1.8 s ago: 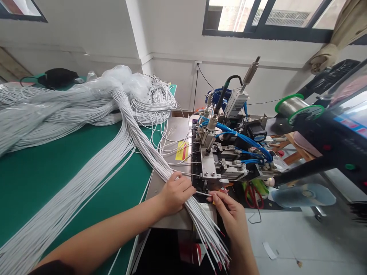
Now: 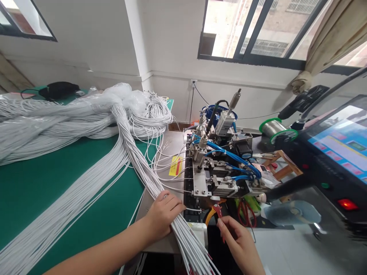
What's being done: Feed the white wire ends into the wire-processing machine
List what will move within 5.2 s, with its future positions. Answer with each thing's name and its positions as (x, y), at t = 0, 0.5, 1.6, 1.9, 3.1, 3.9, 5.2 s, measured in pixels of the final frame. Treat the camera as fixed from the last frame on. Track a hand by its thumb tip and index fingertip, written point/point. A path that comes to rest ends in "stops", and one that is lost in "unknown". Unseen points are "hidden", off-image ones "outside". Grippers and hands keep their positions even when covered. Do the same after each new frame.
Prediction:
bundle of white wires: (148, 177) (141, 174) (140, 181) (140, 179) (143, 179) (144, 181) hidden
single white wire: hidden hidden (202, 235) (196, 219) (194, 210) (196, 213) hidden
left hand: (178, 213)/(185, 210) (178, 209)/(186, 203) (180, 221)/(191, 222) (177, 218)/(180, 220) (178, 217)/(187, 210) (181, 221)/(190, 215) unknown

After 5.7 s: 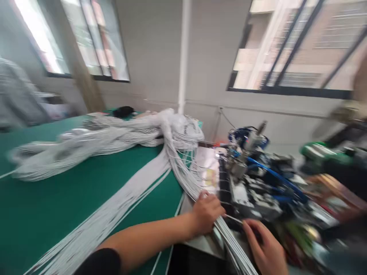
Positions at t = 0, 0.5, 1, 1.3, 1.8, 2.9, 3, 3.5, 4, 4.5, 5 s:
single white wire: (233, 218) (236, 231) (234, 223) (233, 223) (238, 223) hidden hidden hidden hidden hidden hidden
single white wire: hidden hidden hidden hidden hidden (297, 268) (300, 270) (263, 240) (252, 229) (246, 219) (249, 219)
left hand: (222, 215)/(222, 215) (225, 227)/(224, 226) (221, 220)/(222, 218) (220, 219)/(223, 221) (214, 219)/(230, 220) (225, 225)/(234, 233) (227, 234)/(236, 240) (226, 234)/(229, 235) (220, 230)/(233, 227) (219, 227)/(230, 220) (218, 226)/(228, 222)
right hand: (246, 229)/(244, 229) (246, 233)/(243, 232) (246, 227)/(241, 222) (244, 228)/(240, 228) (246, 225)/(245, 232) outside outside (259, 235)/(251, 233) (248, 230)/(245, 230) (244, 223)/(246, 231) (244, 223)/(247, 234)

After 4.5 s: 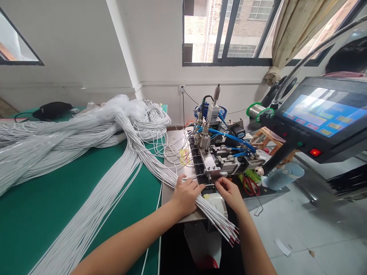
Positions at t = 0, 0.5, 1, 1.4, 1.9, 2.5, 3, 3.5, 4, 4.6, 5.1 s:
single white wire: (209, 185) (212, 183) (205, 175) (205, 175) (205, 175) (205, 175) (205, 175) (205, 175) (205, 175) (205, 175) hidden
single white wire: hidden hidden hidden hidden (227, 206) (221, 196) stops
left hand: (197, 195)/(205, 186) (197, 195)/(204, 188) (198, 190)/(203, 183) (202, 192)/(208, 190) (203, 196)/(209, 193) (206, 199)/(209, 197) (203, 197)/(204, 199) (204, 198)/(203, 200) (203, 198)/(204, 200) (205, 198)/(208, 195) (204, 197)/(207, 196)
right hand: (216, 183)/(218, 188) (216, 183)/(219, 189) (222, 188)/(223, 195) (224, 207)/(220, 205) (218, 205)/(213, 201) (234, 195)/(231, 194) (234, 194)/(229, 192) (234, 193)/(229, 191) (235, 193)/(228, 192) (235, 192)/(228, 191) (234, 192)/(224, 191)

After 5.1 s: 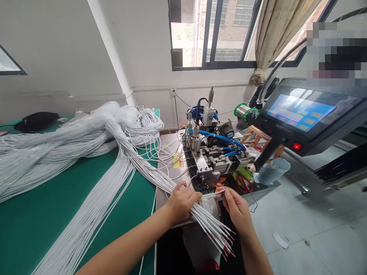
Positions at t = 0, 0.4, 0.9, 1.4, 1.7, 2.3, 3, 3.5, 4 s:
single white wire: (213, 194) (209, 197) (210, 189) (205, 186) (205, 186) (207, 186) hidden hidden hidden
single white wire: hidden hidden hidden hidden hidden hidden (215, 206) (208, 192) (205, 189)
left hand: (197, 198)/(200, 198) (196, 197)/(199, 198) (197, 197)/(206, 193) (192, 197)/(201, 188) (190, 198)/(200, 187) (192, 198)/(203, 186) (194, 197)/(205, 194) (195, 198)/(200, 195) (191, 195)/(200, 189)
right hand: (226, 190)/(217, 190) (222, 193)/(214, 194) (217, 185)/(212, 184) (211, 185)/(211, 188) (210, 184)/(211, 189) (212, 185)/(214, 193) (229, 209)/(229, 216) (217, 185)/(213, 186) (215, 185)/(209, 186)

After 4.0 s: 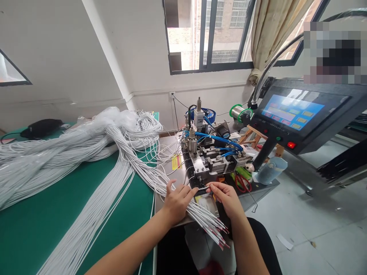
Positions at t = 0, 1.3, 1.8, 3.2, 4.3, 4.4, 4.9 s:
single white wire: hidden hidden hidden (207, 209) (207, 192) (205, 191) (201, 186)
left hand: (188, 195)/(197, 189) (190, 197)/(195, 190) (189, 196)/(195, 190) (196, 203)/(203, 195) (193, 196)/(194, 197) (190, 193)/(193, 196) (188, 194)/(195, 187)
right hand: (211, 185)/(207, 186) (207, 184)/(210, 190) (208, 184)/(211, 192) (213, 215)/(211, 217) (218, 189)/(215, 188) (217, 188)/(213, 187) (208, 184)/(210, 189)

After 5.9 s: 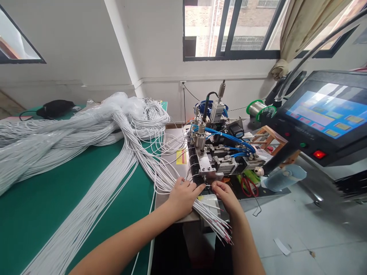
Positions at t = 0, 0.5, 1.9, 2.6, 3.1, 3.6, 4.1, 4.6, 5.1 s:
single white wire: hidden hidden hidden (213, 205) (213, 197) stops
left hand: (193, 196)/(204, 185) (192, 199)/(209, 186) (193, 194)/(201, 186) (198, 200)/(207, 197) (199, 200)/(203, 200) stops
right hand: (212, 185)/(215, 191) (212, 185)/(215, 192) (225, 196)/(224, 203) (221, 208)/(220, 213) (223, 198)/(221, 199) stops

